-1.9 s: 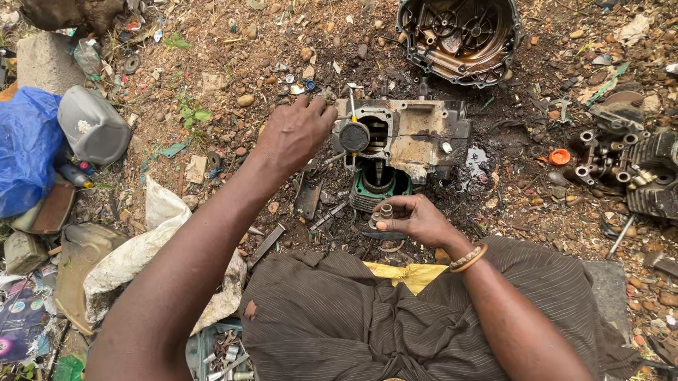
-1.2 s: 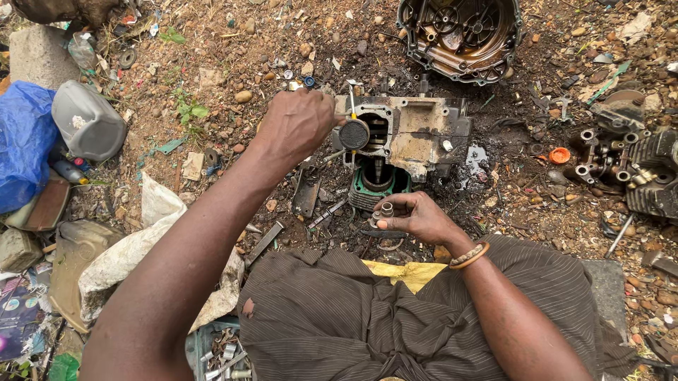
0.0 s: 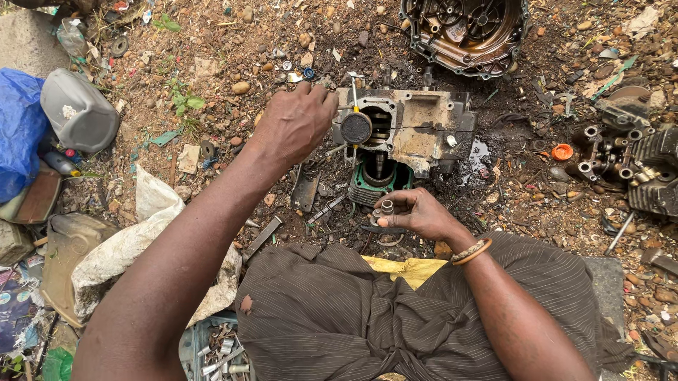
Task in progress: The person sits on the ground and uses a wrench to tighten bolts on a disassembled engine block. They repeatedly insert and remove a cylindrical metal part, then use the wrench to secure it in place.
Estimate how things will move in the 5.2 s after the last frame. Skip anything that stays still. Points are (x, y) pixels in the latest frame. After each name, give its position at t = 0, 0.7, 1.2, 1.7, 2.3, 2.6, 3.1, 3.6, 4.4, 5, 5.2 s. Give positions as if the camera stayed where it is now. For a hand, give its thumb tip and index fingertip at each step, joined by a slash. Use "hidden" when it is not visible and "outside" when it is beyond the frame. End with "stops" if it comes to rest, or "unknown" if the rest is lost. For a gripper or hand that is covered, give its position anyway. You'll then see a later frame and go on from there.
cylindrical metal stud extractor socket: (385, 211) (385, 211) (385, 213) (384, 213) (384, 213) (385, 214) (383, 214) (387, 214) (426, 231) (403, 253) (387, 241)
left hand: (331, 104)/(317, 105) (333, 108)/(315, 111) (334, 109)/(314, 116) (331, 105)/(320, 104) (330, 113)/(308, 119) (327, 107)/(308, 120) (338, 115)/(309, 119) (273, 128)/(263, 136) (248, 307)/(211, 293) (215, 331)/(214, 337) (226, 318)/(227, 315)
right hand: (380, 224)/(376, 210) (380, 225)/(376, 210) (380, 226)/(376, 211) (379, 226)/(375, 212) (379, 227)/(375, 212) (379, 229)/(376, 213) (379, 228)/(375, 214) (382, 226)/(379, 212) (428, 238)/(421, 221) (415, 241)/(409, 241) (401, 229)/(389, 230)

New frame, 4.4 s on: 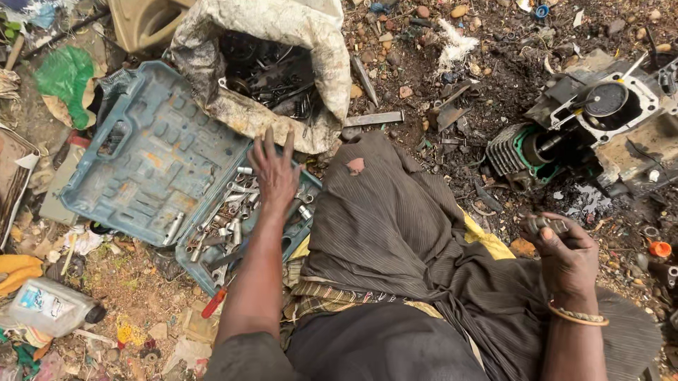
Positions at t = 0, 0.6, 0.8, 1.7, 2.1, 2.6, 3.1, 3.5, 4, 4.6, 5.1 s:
cylindrical metal stud extractor socket: (543, 225) (528, 227) (538, 209) (570, 127) (591, 90) (585, 90) (592, 91) (581, 102) (580, 104) (581, 101) (573, 97)
left hand: (299, 165)/(285, 127) (267, 161)/(262, 165) (315, 159)/(308, 158) (572, 141)/(571, 124) (589, 100)/(593, 77) (573, 98)/(587, 75) (580, 98)/(592, 80) (567, 112)/(590, 92) (577, 126)/(605, 87) (579, 111)/(588, 79) (562, 114)/(565, 84)
right hand: (543, 231)/(543, 215) (554, 226)/(543, 223) (567, 209)/(547, 202) (579, 154)/(591, 129) (576, 117)/(602, 97) (580, 111)/(606, 93) (583, 114)/(610, 100) (572, 126)/(594, 115) (591, 113)/(601, 96) (574, 101)/(595, 92) (577, 101)/(586, 89)

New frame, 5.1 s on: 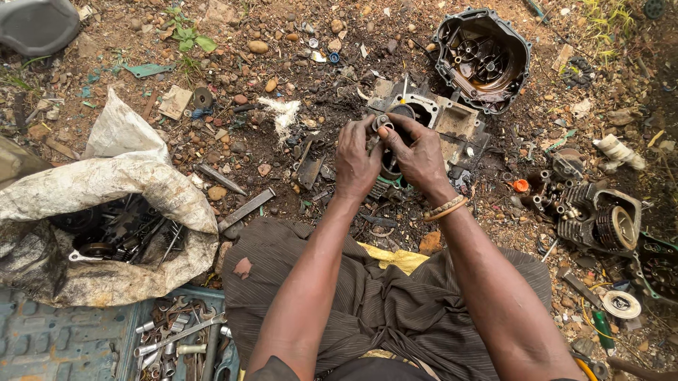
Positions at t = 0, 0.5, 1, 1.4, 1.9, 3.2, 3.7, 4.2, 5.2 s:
cylindrical metal stud extractor socket: (381, 125) (382, 133) (378, 136) (370, 134) (342, 119) (364, 128) (369, 134) (376, 132) hidden
L-shaped steel socket wrench: hidden hidden hidden hidden (512, 361) (553, 338) (400, 195) (374, 182) (400, 207)
left hand: (385, 138)/(372, 116) (382, 143)/(380, 119) (390, 142)/(374, 128) (382, 138)/(368, 126) (359, 126)/(336, 122) (380, 128)/(360, 125) (390, 136)/(367, 130) (388, 137)/(368, 130) (420, 139)/(390, 138)
right hand: (381, 132)/(385, 117) (401, 132)/(404, 125) (397, 138)/(383, 137) (429, 175)/(401, 174) (562, 380)/outside (548, 310)/(526, 304) (401, 185)/(385, 191) (370, 186)/(354, 190) (395, 210)/(386, 220)

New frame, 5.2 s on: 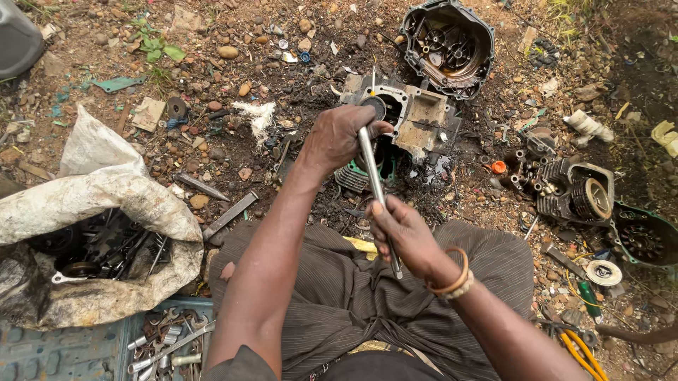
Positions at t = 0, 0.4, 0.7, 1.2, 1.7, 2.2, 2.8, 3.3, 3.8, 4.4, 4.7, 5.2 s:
cylindrical metal stud extractor socket: hidden hidden hidden (356, 128) (356, 134) (360, 129) (364, 123) (353, 127) (365, 116) (353, 133) (367, 114) (356, 128)
L-shaped steel socket wrench: (378, 197) (412, 162) (409, 55) (277, 118) (402, 194) (282, 24) (453, 127) (318, 177) (438, 44) (392, 200) (458, 96) (325, 182)
left hand: (391, 128)/(363, 129) (387, 125)/(371, 133) (381, 123)/(376, 108) (222, 227)/(214, 215) (204, 278)/(196, 268) (160, 371)/(150, 370) (161, 348)/(154, 342) outside/(145, 379) (154, 366)/(147, 360) (138, 357)/(134, 355) (138, 366)/(135, 364) (130, 368)/(125, 364)
right hand: (373, 199)/(366, 211) (430, 182)/(423, 159) (441, 22)/outside (255, 116)/(253, 106) (410, 215)/(431, 176) (292, 49)/(289, 28) (481, 125)/(483, 105) (278, 213)/(294, 200) (449, 19)/(442, 30) (373, 228)/(406, 190) (485, 62)/(464, 68) (286, 201)/(305, 196)

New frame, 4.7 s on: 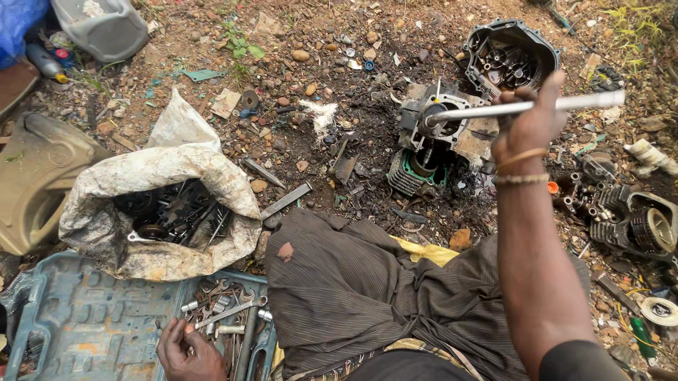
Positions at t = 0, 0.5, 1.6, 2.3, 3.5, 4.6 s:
cylindrical metal stud extractor socket: (431, 117) (422, 128) (426, 127) (418, 131) (428, 123) (418, 127)
L-shaped steel socket wrench: (524, 108) (385, 177) (478, 188) (404, 187) (518, 77) (349, 130)
left hand: (188, 328)/(185, 326) (183, 327)/(178, 323) (183, 313)/(179, 311) (175, 322)/(169, 321) (199, 308)/(193, 304) (201, 322)/(195, 319)
right hand: (559, 76)/(534, 81) (347, 190)/(364, 188) (490, 210)/(523, 177) (378, 215)/(382, 205) (498, 67)/(490, 63) (345, 128)/(346, 131)

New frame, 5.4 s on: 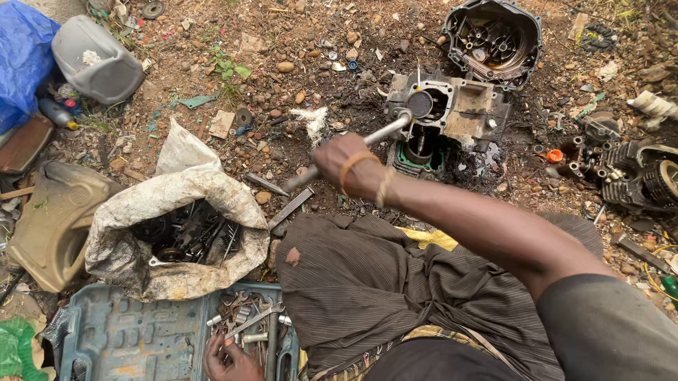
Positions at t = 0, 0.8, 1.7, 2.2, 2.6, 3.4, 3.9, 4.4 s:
cylindrical metal stud extractor socket: (404, 116) (406, 115) (405, 120) (409, 109) (405, 120) (432, 146) stops
L-shaped steel socket wrench: (347, 151) (333, 116) (375, 174) (423, 41) (430, 184) (433, 224) (447, 212) (439, 216)
left hand: (226, 339)/(222, 336) (248, 345)/(241, 344) (252, 338)/(244, 335) (262, 320)/(260, 315) (259, 335)/(256, 329) (258, 335)/(255, 329) (317, 227)/(316, 220) (427, 135)/(437, 132)
right hand: (324, 169)/(336, 159) (325, 124)/(338, 124) (343, 193)/(358, 186) (412, 14)/(425, 4) (408, 215)/(425, 195) (397, 230)/(410, 225) (406, 215)/(434, 210) (418, 231)/(423, 223)

